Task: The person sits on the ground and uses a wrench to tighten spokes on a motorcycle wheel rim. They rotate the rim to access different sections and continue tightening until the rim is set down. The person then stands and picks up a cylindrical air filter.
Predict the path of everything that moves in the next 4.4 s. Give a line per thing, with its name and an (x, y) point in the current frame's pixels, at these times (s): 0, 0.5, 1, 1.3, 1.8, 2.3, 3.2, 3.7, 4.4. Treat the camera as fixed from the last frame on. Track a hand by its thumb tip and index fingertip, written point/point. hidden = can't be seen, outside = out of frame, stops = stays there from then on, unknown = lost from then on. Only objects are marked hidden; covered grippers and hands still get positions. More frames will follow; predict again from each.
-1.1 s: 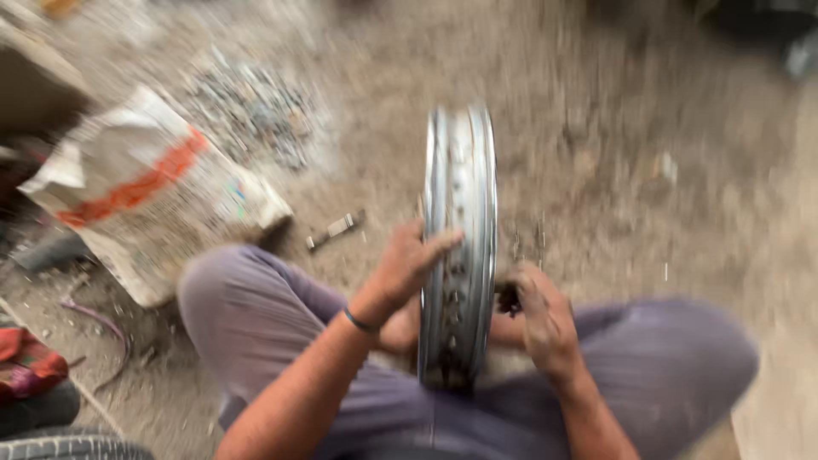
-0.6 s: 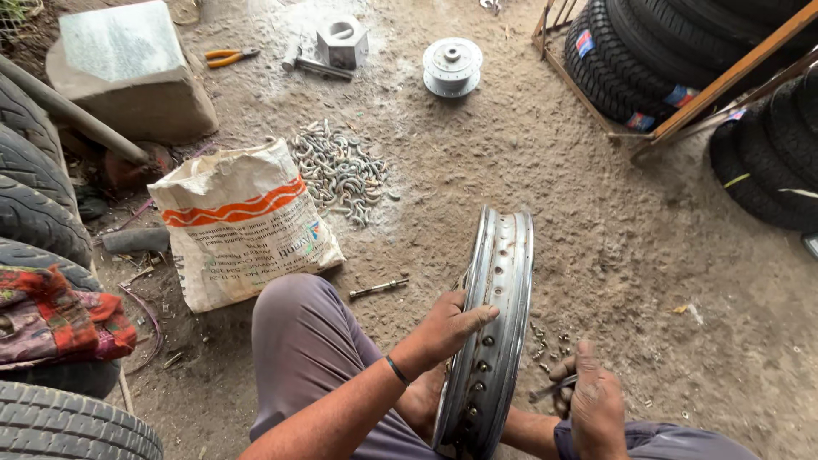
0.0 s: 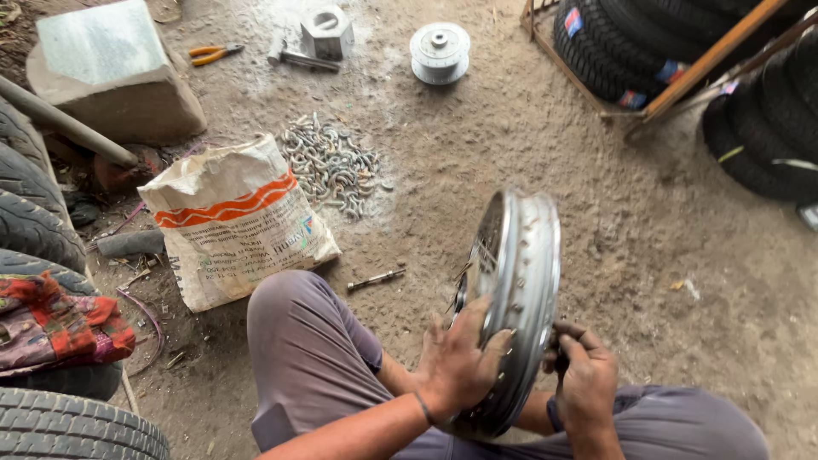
chrome spoked motorcycle wheel rim: (505, 310) (532, 256) (477, 194) (446, 201) (438, 241) (427, 238) (414, 234) stops
small steel wrench: (580, 347) (601, 321) (607, 309) (609, 303) (606, 295) hidden hidden hidden hidden
left hand: (511, 324)/(499, 291) (566, 207)/(545, 185) (459, 136)/(450, 159) (376, 165)/(386, 173) (329, 273)/(348, 270) (329, 265)/(342, 265) (386, 88)/(402, 93) (415, 73)/(418, 83) (446, 221)/(446, 205)
right hand: (566, 332)/(553, 322) (600, 336)/(593, 323) (609, 329)/(601, 316) (613, 324)/(605, 312) (608, 319)/(602, 306) (717, 419)/(713, 411) (703, 454)/(697, 453) (794, 305)/(774, 306) (491, 253)/(494, 244)

